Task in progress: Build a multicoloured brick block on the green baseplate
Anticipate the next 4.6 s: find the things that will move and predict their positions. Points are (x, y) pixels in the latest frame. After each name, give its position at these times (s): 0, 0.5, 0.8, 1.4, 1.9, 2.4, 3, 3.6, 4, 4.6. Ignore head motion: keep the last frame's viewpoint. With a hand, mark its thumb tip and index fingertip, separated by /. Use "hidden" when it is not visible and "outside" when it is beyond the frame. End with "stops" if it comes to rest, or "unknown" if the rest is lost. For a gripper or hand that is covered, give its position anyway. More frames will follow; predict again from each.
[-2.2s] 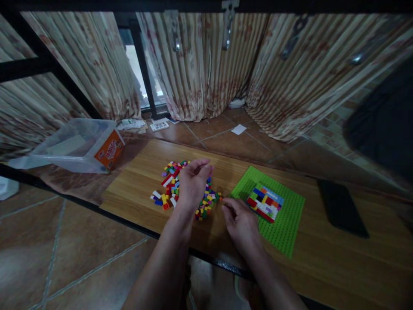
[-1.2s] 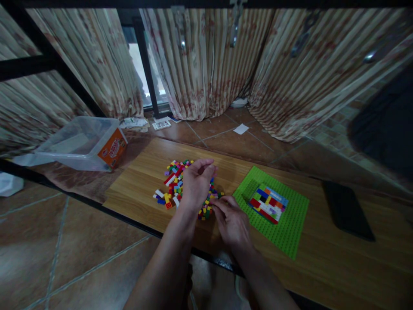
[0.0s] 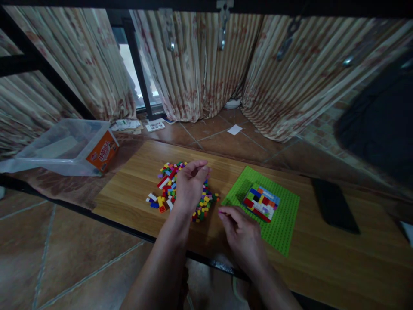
small pink-purple brick: (218, 209) (276, 210) stops
left hand: (211, 167)/(209, 164) (218, 169)/(215, 166) (221, 168)/(216, 166) (221, 169)/(217, 166) (219, 169)/(216, 166) (218, 170)/(216, 166) (221, 170)/(217, 166) (217, 170)/(216, 167) (216, 171)/(215, 167) (180, 169)/(181, 166)
right hand: (223, 215)/(216, 213) (279, 213)/(278, 212) (275, 210)/(275, 209) (274, 211)/(277, 209) (274, 208)/(276, 210) (274, 208)/(276, 210) (280, 203)/(276, 211) (273, 205)/(275, 211) (273, 205)/(275, 211) (279, 204)/(276, 215)

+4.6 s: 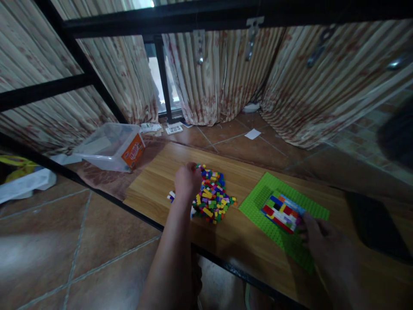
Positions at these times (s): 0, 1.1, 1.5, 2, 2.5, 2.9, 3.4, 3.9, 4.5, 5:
long red brick: hidden (198, 169) (261, 206) (267, 210) (260, 210) (263, 210) (255, 201) stops
small green brick: hidden hidden (267, 207) (274, 210) (273, 212) (277, 214) (304, 225) (298, 220) stops
left hand: (199, 170)/(199, 167) (202, 173)/(202, 170) (266, 210)/(268, 213) (266, 211)/(268, 217) (275, 219)/(273, 221) (275, 217)/(273, 223) (266, 206)/(264, 212) (266, 207)/(264, 213) stops
right hand: (303, 214)/(299, 226) (318, 207)/(306, 215) (318, 208)/(310, 210) (281, 218)/(278, 211) (276, 214)/(271, 210) (281, 215)/(276, 213) (306, 226)/(303, 223) (295, 221)/(297, 223) stops

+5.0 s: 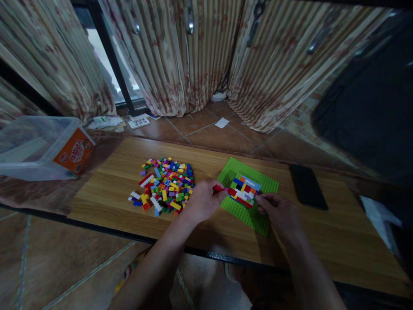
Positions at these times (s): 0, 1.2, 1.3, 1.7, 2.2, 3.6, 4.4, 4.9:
long red brick: (219, 188) (229, 195) (229, 194) (227, 194) (220, 186) (220, 187) (227, 193) (197, 206)
small pink brick: hidden (237, 196) (237, 196) (238, 196) (255, 198) stops
left hand: (226, 192)/(227, 194) (233, 200)/(239, 199) (235, 199)/(239, 199) (236, 198)/(237, 202) (227, 190)/(229, 191) (225, 190)/(229, 191) (235, 196)/(237, 198) (185, 160)/(187, 164)
right hand: (255, 196)/(257, 199) (240, 199)/(235, 195) (241, 199)/(236, 197) (243, 199)/(236, 195) (258, 201)/(255, 200) (262, 193)/(265, 198) (236, 200)/(234, 197) (198, 216)/(199, 217)

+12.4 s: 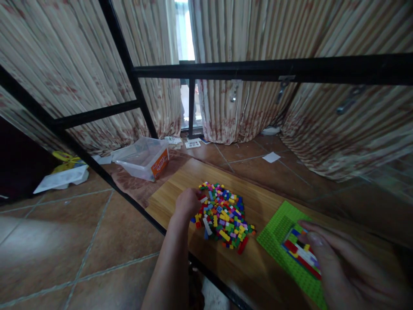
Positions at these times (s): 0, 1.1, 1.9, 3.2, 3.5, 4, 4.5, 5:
long white brick: (203, 200) (295, 231) (379, 252) (307, 223) (307, 223) (306, 224) (313, 227) (313, 227)
red brick: hidden (279, 223) (286, 226) (285, 229) (285, 229) (285, 230) (280, 224) (298, 236)
left hand: (199, 203)/(201, 199) (288, 236)/(283, 234) (294, 238)/(292, 235) (289, 239)/(293, 240) (290, 240)/(291, 241) (288, 240)/(292, 242) (282, 233)/(288, 231) (298, 233)/(299, 236)
right hand: (312, 243)/(305, 231) (283, 226)/(280, 229) (364, 243)/(355, 239) (306, 225)/(300, 224) (306, 225)/(300, 224) (305, 225)/(300, 224) (335, 231)/(331, 224) (311, 240)/(301, 227)

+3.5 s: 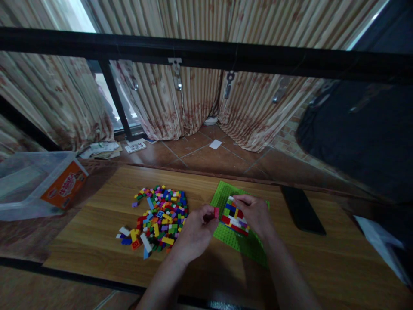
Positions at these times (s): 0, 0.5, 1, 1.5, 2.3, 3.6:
red brick: (216, 212) (217, 212) (215, 208) (225, 214) (250, 201) (246, 207)
left hand: (220, 221)/(222, 220) (219, 221)/(224, 220) (216, 216)/(221, 212) (224, 212)/(227, 213) (220, 215)/(222, 211) (228, 221)/(228, 218)
right hand: (234, 199)/(231, 200) (233, 200)/(231, 199) (249, 197)/(248, 191) (234, 213)/(227, 205) (258, 205)/(257, 206) (251, 209)/(250, 211)

